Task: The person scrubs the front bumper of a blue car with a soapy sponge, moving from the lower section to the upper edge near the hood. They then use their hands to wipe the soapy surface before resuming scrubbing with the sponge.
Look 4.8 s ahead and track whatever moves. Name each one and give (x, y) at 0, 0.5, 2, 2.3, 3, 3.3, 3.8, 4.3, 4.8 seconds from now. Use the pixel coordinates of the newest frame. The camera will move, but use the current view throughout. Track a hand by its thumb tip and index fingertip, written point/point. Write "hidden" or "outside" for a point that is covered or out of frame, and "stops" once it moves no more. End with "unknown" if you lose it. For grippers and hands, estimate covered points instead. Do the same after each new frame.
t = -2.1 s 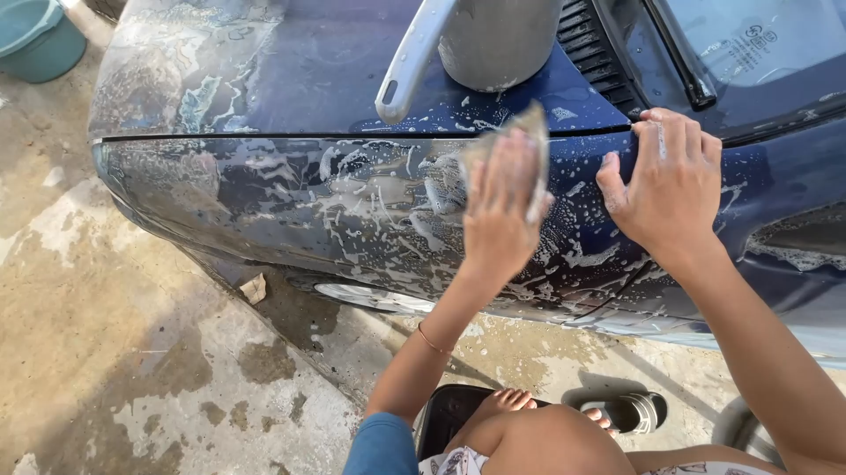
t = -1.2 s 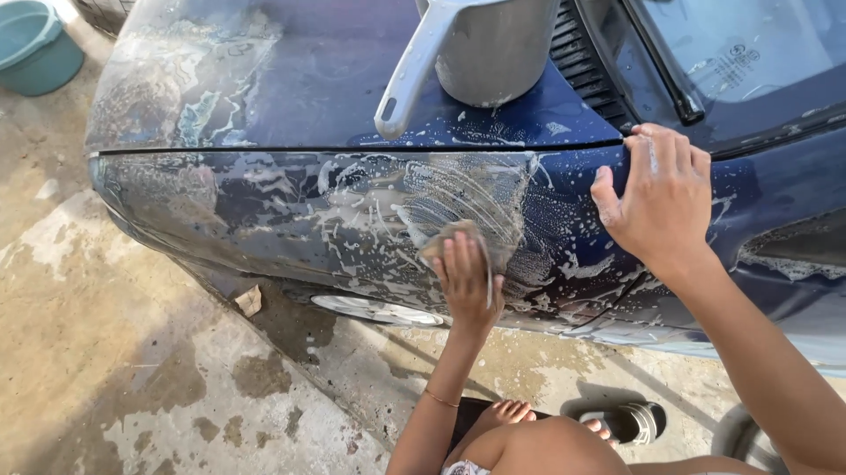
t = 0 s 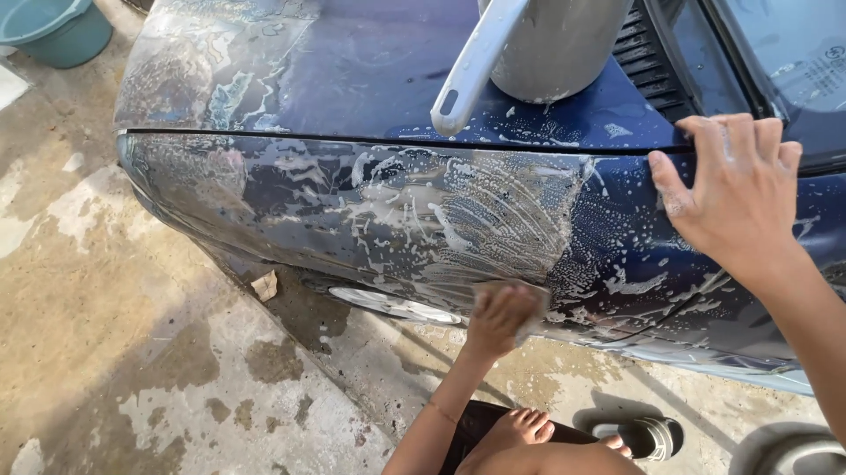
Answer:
brown sandpaper-like scrubbing pad: (513, 306) (451, 286) (507, 324) (487, 314) (509, 321) (480, 310) (469, 306) (471, 306) (448, 299)
left hand: (521, 307)/(539, 294) (489, 303)/(452, 282) (523, 325)/(534, 318) (499, 314)/(511, 298) (511, 324)/(538, 315) (487, 321)/(512, 299) (480, 313)/(472, 284) (472, 320)/(486, 288) (472, 309)/(441, 287)

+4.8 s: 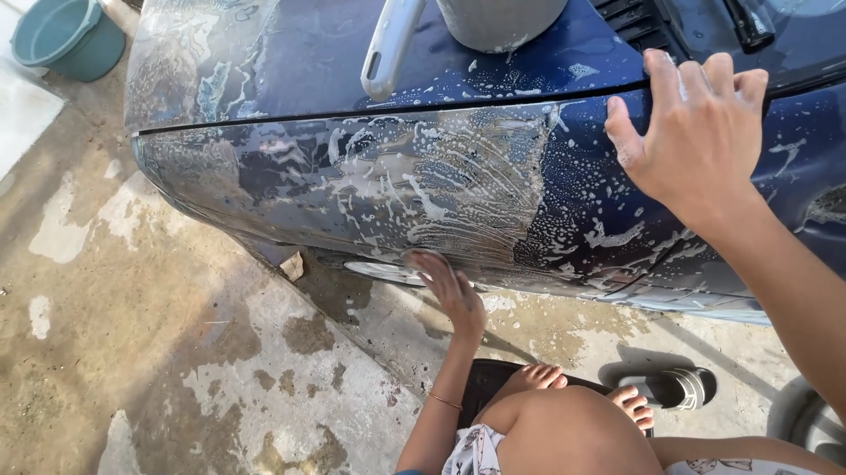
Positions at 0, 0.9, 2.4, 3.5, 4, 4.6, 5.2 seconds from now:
brown sandpaper-like scrubbing pad: (431, 267) (513, 269) (513, 253) (509, 256) (434, 234) (478, 243) (509, 278)
left hand: (455, 274)/(423, 256) (519, 259)/(541, 256) (534, 257)/(540, 239) (525, 264)/(540, 242) (473, 246)/(427, 227) (512, 255)/(491, 228) (528, 285)/(535, 267)
right hand: (616, 100)/(656, 57) (614, 99)/(654, 58) (616, 97)/(658, 51) (614, 101)/(652, 59) (612, 105)/(650, 66) (609, 105)/(648, 60) (612, 110)/(638, 67)

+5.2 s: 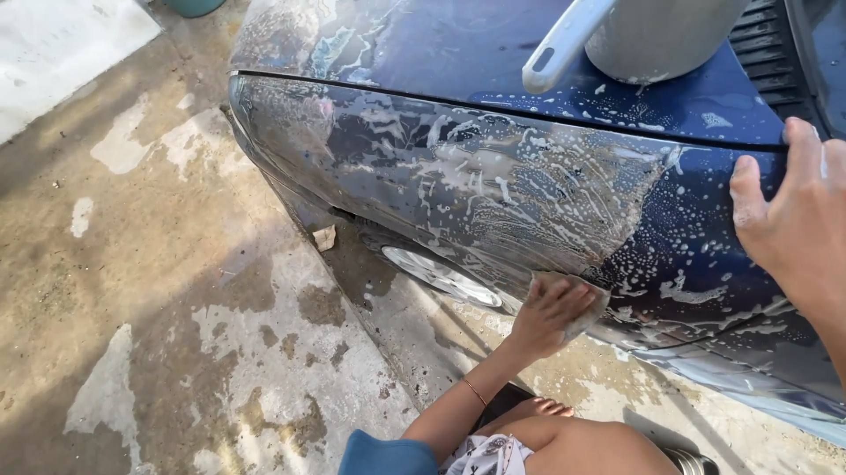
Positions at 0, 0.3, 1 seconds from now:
brown sandpaper-like scrubbing pad: (570, 301) (555, 296) (498, 285)
left hand: (586, 313)/(603, 296) (586, 314)/(568, 280) (521, 285)/(522, 288)

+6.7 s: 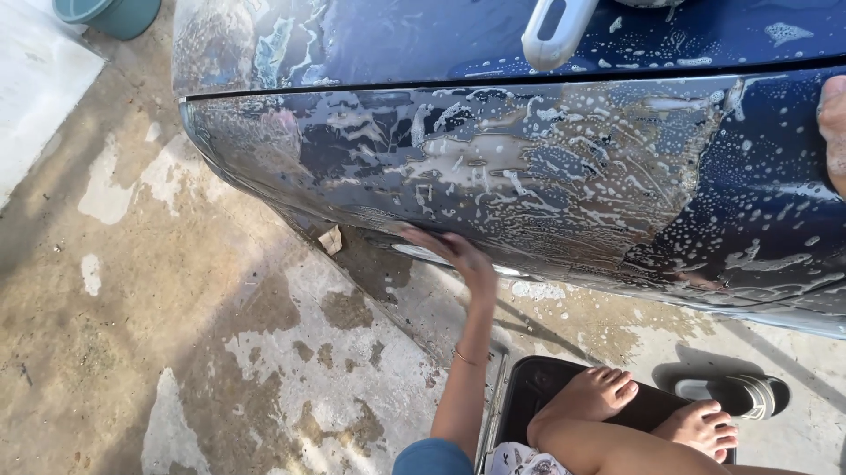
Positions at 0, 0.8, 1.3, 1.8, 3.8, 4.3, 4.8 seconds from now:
brown sandpaper-like scrubbing pad: (426, 239) (530, 262) (560, 297) (547, 286) (547, 280) (531, 259) (490, 304)
left hand: (460, 238)/(415, 232) (570, 270)/(521, 255) (567, 300)/(564, 298) (566, 290)/(549, 290) (579, 288)/(564, 274) (578, 276)/(553, 257) (498, 305)/(500, 303)

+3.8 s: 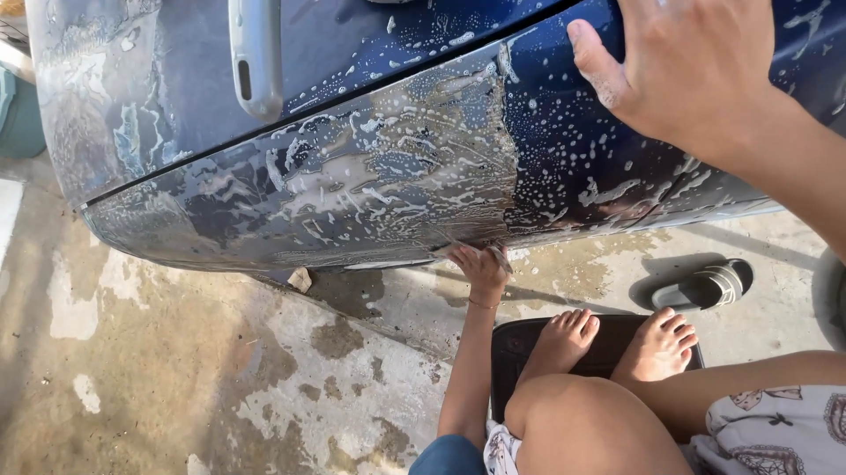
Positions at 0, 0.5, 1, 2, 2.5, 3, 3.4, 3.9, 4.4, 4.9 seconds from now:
brown sandpaper-like scrubbing pad: (469, 253) (436, 244) (424, 295) (409, 288) (426, 277) (440, 277) (447, 273) (438, 279) (426, 271) (469, 268)
left hand: (500, 251)/(483, 242) (482, 244)/(453, 235) (427, 295)/(438, 289) (417, 284)/(419, 280) (459, 274)/(428, 263) (462, 279)/(428, 269) (469, 286)/(439, 266) (458, 282)/(423, 266) (458, 273)/(428, 258) (489, 277)/(452, 261)

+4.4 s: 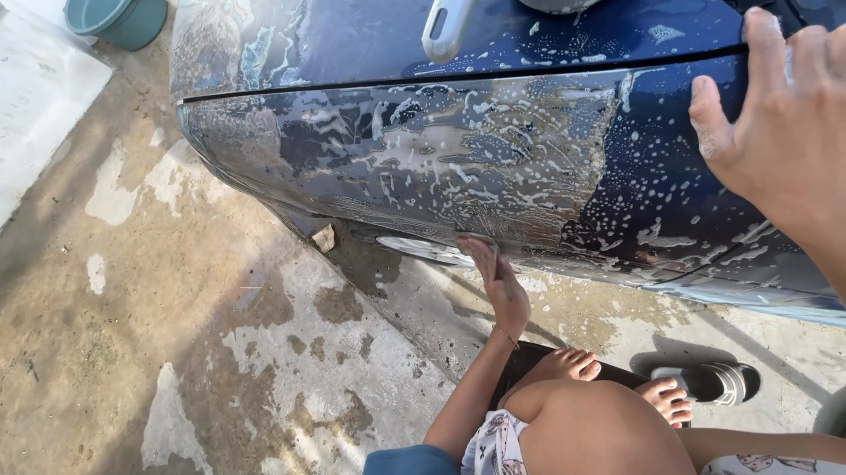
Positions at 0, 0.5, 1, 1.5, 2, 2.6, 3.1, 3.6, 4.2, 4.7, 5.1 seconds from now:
brown sandpaper-like scrubbing pad: (480, 249) (521, 260) (493, 254) (505, 255) (522, 259) (504, 261) (526, 269) (540, 278) (515, 272) (522, 260) (519, 258)
left hand: (507, 262)/(487, 239) (536, 274)/(508, 248) (516, 265)/(484, 242) (529, 272)/(508, 245) (533, 272)/(507, 245) (529, 274)/(502, 248) (546, 277)/(512, 251) (525, 258)/(540, 262) (491, 249)/(500, 252) (492, 248)/(515, 235) (493, 246)/(513, 233)
right hand: (707, 81)/(762, 18) (707, 79)/(757, 16) (708, 80)/(761, 21) (706, 83)/(759, 20) (710, 78)/(762, 16) (706, 77)/(761, 15) (705, 77)/(760, 20) (707, 71)/(763, 11) (705, 68)/(770, 12) (710, 64)/outside (705, 60)/outside

